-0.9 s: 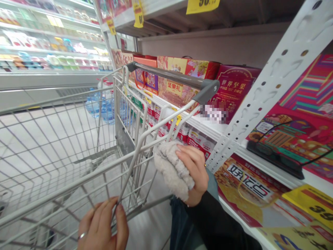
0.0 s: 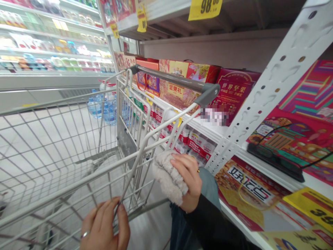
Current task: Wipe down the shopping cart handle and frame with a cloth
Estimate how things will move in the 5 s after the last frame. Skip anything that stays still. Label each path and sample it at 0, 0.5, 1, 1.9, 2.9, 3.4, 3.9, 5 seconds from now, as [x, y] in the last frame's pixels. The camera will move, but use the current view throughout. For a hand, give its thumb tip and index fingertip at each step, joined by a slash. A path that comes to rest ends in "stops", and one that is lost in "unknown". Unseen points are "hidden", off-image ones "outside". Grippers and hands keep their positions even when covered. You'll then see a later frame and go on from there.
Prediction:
light gray cloth: [169, 176] [177, 163] [181, 157] [175, 164] [164, 170] [166, 168] [162, 170] [157, 172]
right hand: [171, 177]/[173, 161] [179, 165]/[182, 148] [180, 160]/[187, 142] [179, 165]/[179, 146] [172, 171]/[168, 151] [173, 170]/[170, 150] [171, 170]/[167, 150] [166, 170]/[164, 148]

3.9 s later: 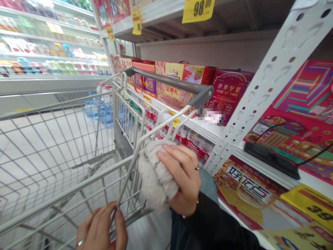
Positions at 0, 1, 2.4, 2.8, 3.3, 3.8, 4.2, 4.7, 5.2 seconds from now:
light gray cloth: [156, 174] [151, 176] [149, 181] [131, 208] [127, 216] [128, 218] [131, 215] [134, 214] [133, 212]
left hand: [121, 214]/[120, 205] [121, 216]/[120, 207] [121, 218]/[119, 206] [123, 222]/[120, 210] [118, 225]/[118, 207] [115, 223]/[116, 205] [116, 218]/[116, 206] [117, 219]/[119, 206] [115, 221]/[118, 205]
right hand: [166, 174]/[161, 153] [160, 174]/[158, 152] [156, 180]/[151, 159] [140, 208]/[131, 186] [133, 217]/[128, 195] [132, 222]/[126, 202] [132, 220]/[129, 198] [135, 217]/[132, 199] [134, 219]/[132, 200]

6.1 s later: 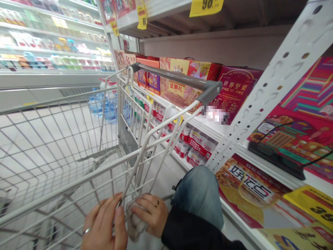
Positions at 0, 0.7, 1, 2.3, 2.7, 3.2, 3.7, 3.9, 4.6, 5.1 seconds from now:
light gray cloth: [135, 222] [134, 219] [133, 224] [138, 223] [140, 214] [147, 202] [154, 193] [147, 203] [152, 194] [166, 180]
gray wire shopping cart: [100, 158] [100, 158] [100, 159] [93, 163] [92, 162] [90, 165] [92, 163] [91, 163] [92, 161] [94, 160]
right hand: [136, 219]/[132, 208] [136, 217]/[131, 206] [136, 220]/[130, 211] [142, 217]/[132, 210] [144, 212]/[136, 201] [153, 202]/[148, 189] [158, 194]/[155, 180] [153, 202]/[147, 189] [157, 192]/[154, 179] [167, 179]/[168, 164]

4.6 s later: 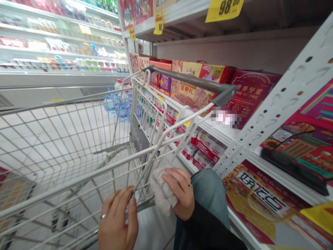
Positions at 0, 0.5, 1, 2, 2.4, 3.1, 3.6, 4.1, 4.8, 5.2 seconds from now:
light gray cloth: [163, 190] [177, 177] [188, 159] [185, 150] [183, 160] [183, 156] [184, 156] [166, 172] [145, 193] [142, 199]
gray wire shopping cart: [110, 153] [112, 153] [112, 152] [113, 152] [111, 152] [112, 153] [113, 153] [111, 153] [109, 156] [101, 164]
left hand: [133, 201]/[135, 189] [133, 201]/[135, 189] [133, 202]/[135, 189] [134, 201]/[136, 189] [134, 201]/[135, 189] [134, 201]/[136, 188] [134, 200]/[136, 188] [134, 203]/[136, 188] [126, 213]/[128, 209] [121, 217]/[120, 212]
right hand: [167, 188]/[165, 175] [177, 177]/[180, 162] [187, 160]/[194, 144] [187, 151]/[194, 132] [185, 163]/[190, 145] [183, 157]/[192, 141] [181, 157]/[190, 140] [172, 172]/[171, 153] [153, 194]/[150, 175] [147, 201]/[143, 186]

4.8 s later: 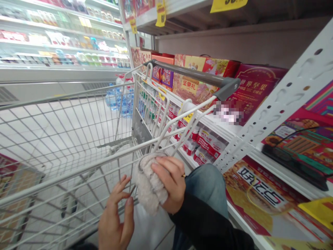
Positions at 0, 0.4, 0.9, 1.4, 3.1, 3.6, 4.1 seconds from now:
light gray cloth: [149, 182] [146, 188] [139, 205] [137, 213] [171, 160] [165, 159] [174, 157]
gray wire shopping cart: [113, 148] [106, 155] [103, 157] [102, 158] [113, 149] [115, 148] [119, 148]
left hand: [131, 201]/[132, 197] [126, 204]/[125, 200] [125, 207]/[127, 197] [121, 209]/[126, 198] [109, 198]/[74, 194] [103, 193]/[79, 188] [119, 197]/[99, 192]
right hand: [156, 183]/[153, 166] [150, 190]/[146, 176] [144, 202]/[136, 192] [140, 207]/[132, 200] [174, 165]/[172, 152] [166, 164]/[167, 151] [174, 160]/[177, 148]

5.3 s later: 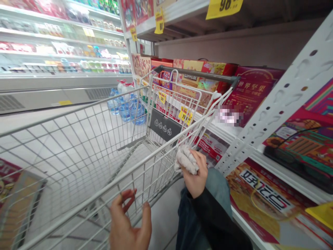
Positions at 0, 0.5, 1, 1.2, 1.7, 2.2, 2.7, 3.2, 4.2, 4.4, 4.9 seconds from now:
light gray cloth: [186, 160] [191, 150] [194, 147] [187, 160] [184, 159] [179, 166] [174, 169] [171, 173] [164, 178] [162, 185] [162, 188]
right hand: [185, 163]/[189, 151] [188, 154]/[194, 143] [192, 151]/[198, 140] [188, 160]/[190, 151] [181, 160]/[187, 151] [175, 165]/[181, 156] [173, 169]/[177, 159] [170, 172]/[174, 162] [164, 180]/[167, 168] [161, 186]/[163, 174] [162, 189]/[164, 176]

